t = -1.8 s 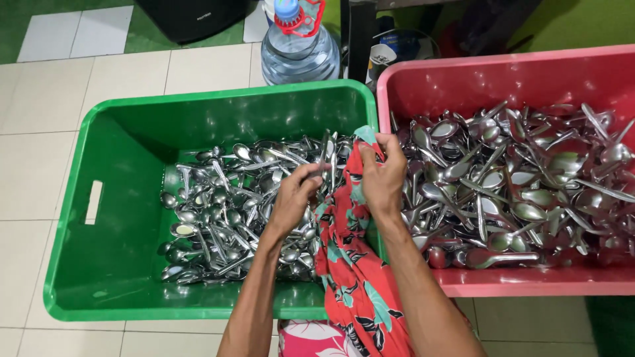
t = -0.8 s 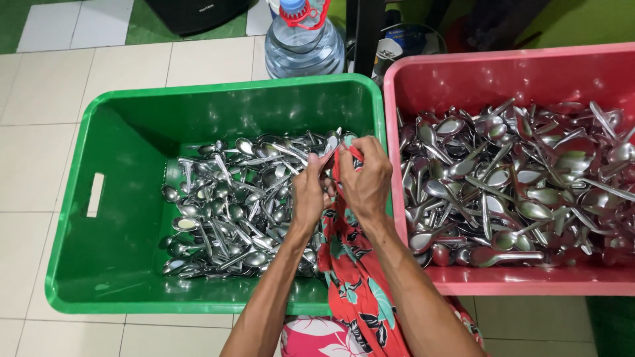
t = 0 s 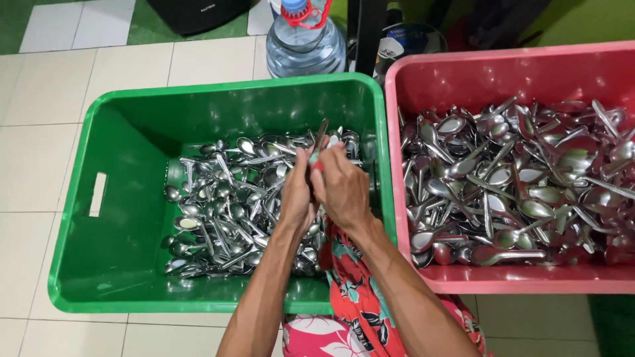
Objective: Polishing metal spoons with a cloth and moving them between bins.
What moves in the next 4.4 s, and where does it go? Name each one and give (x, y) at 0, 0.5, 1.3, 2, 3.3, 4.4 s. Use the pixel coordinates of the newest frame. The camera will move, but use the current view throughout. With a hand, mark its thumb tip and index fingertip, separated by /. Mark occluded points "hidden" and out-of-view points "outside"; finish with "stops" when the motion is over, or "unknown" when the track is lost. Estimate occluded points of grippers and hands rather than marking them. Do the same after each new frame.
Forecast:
metal spoon: (319, 144) (296, 163) (337, 165) (313, 165) (277, 163) hidden
left hand: (297, 146)/(325, 142) (288, 147)/(299, 144) (342, 186)/(349, 169) (303, 153)/(325, 140) (268, 149)/(270, 137) (247, 182)/(247, 182)
right hand: (316, 169)/(320, 164) (323, 194)/(319, 200) (349, 156)/(354, 143) (327, 160)/(323, 149) (310, 196)/(311, 204) (346, 178)/(344, 187)

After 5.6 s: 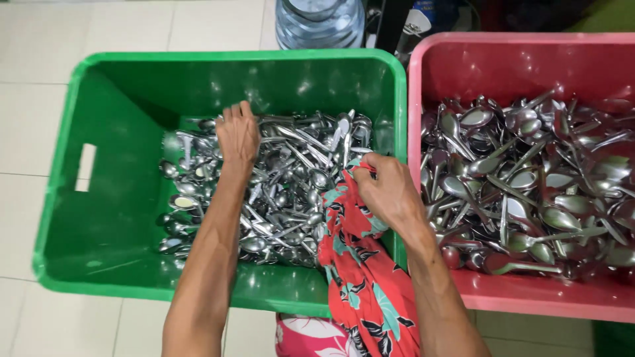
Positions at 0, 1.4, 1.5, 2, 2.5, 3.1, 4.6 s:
red floral cloth: (363, 268) (350, 293) (351, 298) stops
metal spoon: hidden (307, 171) (303, 173) (306, 175) (307, 175) (303, 176) (324, 150)
left hand: (250, 119)/(244, 111) (298, 170)/(301, 169) (301, 172)/(303, 168) (300, 173)/(303, 170) (305, 173)/(307, 166) (287, 174)/(297, 170) (308, 176)/(324, 170)
right hand: (363, 173)/(359, 183) (336, 160)/(332, 159) (315, 174)/(319, 173) (321, 177)/(323, 171) (329, 168)/(329, 168) (332, 163)/(332, 153) (335, 171)/(330, 162)

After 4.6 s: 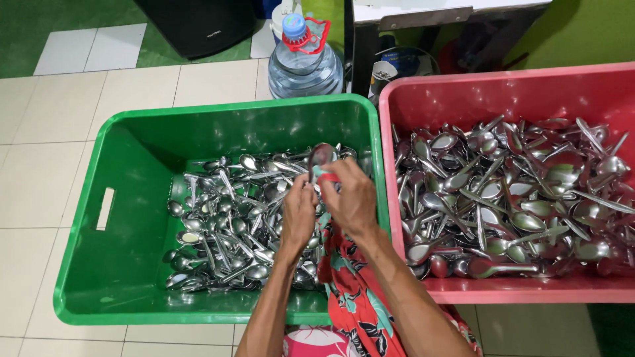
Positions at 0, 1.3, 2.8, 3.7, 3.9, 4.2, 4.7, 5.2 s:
red floral cloth: (351, 288) (352, 282) (354, 290) (357, 268) (353, 265) (353, 278) (349, 295) (358, 287)
metal spoon: (317, 164) (314, 178) (326, 186) (321, 189) (302, 172) (281, 177) (308, 175) (334, 174)
left hand: (305, 185)/(319, 181) (299, 184)/(309, 176) (326, 203)/(327, 209) (311, 190)/(319, 199) (311, 184)/(312, 179) (298, 180)/(296, 156) (307, 186)/(322, 194) (334, 206)/(339, 184)
right hand: (327, 178)/(322, 171) (330, 178)/(328, 176) (332, 169)/(326, 161) (345, 167)/(337, 167) (360, 158)/(354, 152) (318, 187)/(321, 193) (318, 189)/(310, 181) (345, 168)/(342, 158)

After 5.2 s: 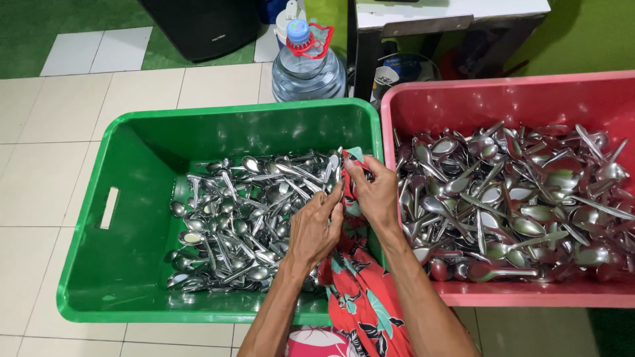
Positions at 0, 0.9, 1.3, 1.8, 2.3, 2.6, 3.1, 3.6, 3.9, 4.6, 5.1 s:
red floral cloth: (360, 286) (352, 296) (351, 278) (348, 293) (351, 298) (351, 303) (354, 294) (351, 298) (352, 297) (353, 290) (359, 292)
metal spoon: (338, 174) (328, 167) (332, 174) (317, 163) (318, 161) (305, 164) (309, 172) (292, 169) (295, 171) (303, 174) hidden
left hand: (339, 205)/(343, 184) (302, 183)/(320, 174) (313, 187)/(329, 176) (293, 179)/(315, 160) (305, 182)/(313, 167) (298, 182)/(304, 164) (306, 184)/(310, 161) (295, 179)/(295, 160) (324, 197)/(335, 209) (301, 188)/(319, 189) (427, 173)/(407, 138)
right hand: (349, 168)/(347, 158) (320, 195)/(319, 187) (356, 171)/(358, 165) (310, 192)/(307, 191) (316, 186)/(318, 183) (312, 193)/(316, 188) (322, 187)/(313, 188) (307, 196)/(302, 199) (331, 178)/(325, 169) (327, 183)/(323, 182) (347, 174)/(354, 160)

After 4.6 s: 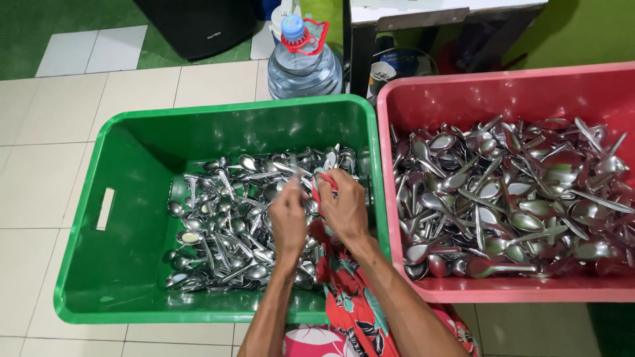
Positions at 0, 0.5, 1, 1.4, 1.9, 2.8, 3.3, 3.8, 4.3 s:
red floral cloth: (349, 290) (355, 291) (351, 255) (339, 241) (344, 225) (339, 234) (354, 240) (348, 238) (355, 231)
left hand: (294, 188)/(313, 189) (418, 170)/(398, 135) (322, 200)/(325, 210) (278, 157)/(290, 167) (261, 166)/(267, 164) (294, 211)/(300, 193) (318, 199)/(305, 188) (333, 208)/(315, 191) (281, 195)/(286, 169)
right hand: (320, 182)/(317, 181) (341, 172)/(347, 158) (343, 158)/(338, 141) (341, 179)/(318, 174) (389, 161)/(368, 144) (355, 167)/(360, 172) (377, 161)/(368, 162) (358, 144)/(338, 145) (367, 166)/(362, 156)

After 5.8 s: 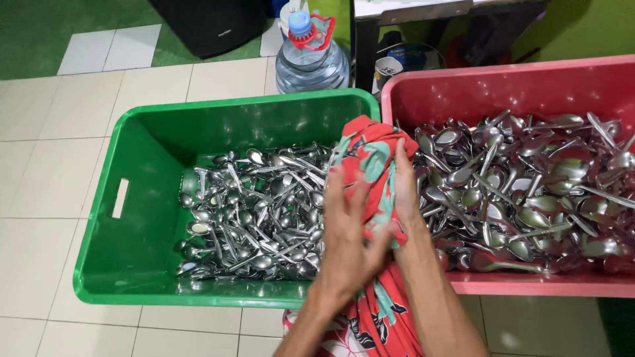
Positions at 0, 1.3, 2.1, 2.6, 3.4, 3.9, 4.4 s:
red floral cloth: (377, 213) (381, 235) (357, 235) (349, 241) (358, 229) (361, 241) (364, 268)
metal spoon: hidden hidden (280, 163) (304, 162) (282, 159) (314, 157) (322, 156)
left hand: (394, 224)/(367, 181) (332, 220)/(326, 223) (286, 162)/(290, 166) (309, 167)/(313, 175) (286, 171)/(293, 171) (311, 173)/(318, 181) (315, 181)/(322, 182)
right hand: (402, 141)/(379, 138) (403, 142)/(399, 143) (327, 176)/(335, 154) (316, 191)/(326, 198) (364, 140)/(367, 141) (343, 158)/(355, 145) (326, 180)/(325, 168)

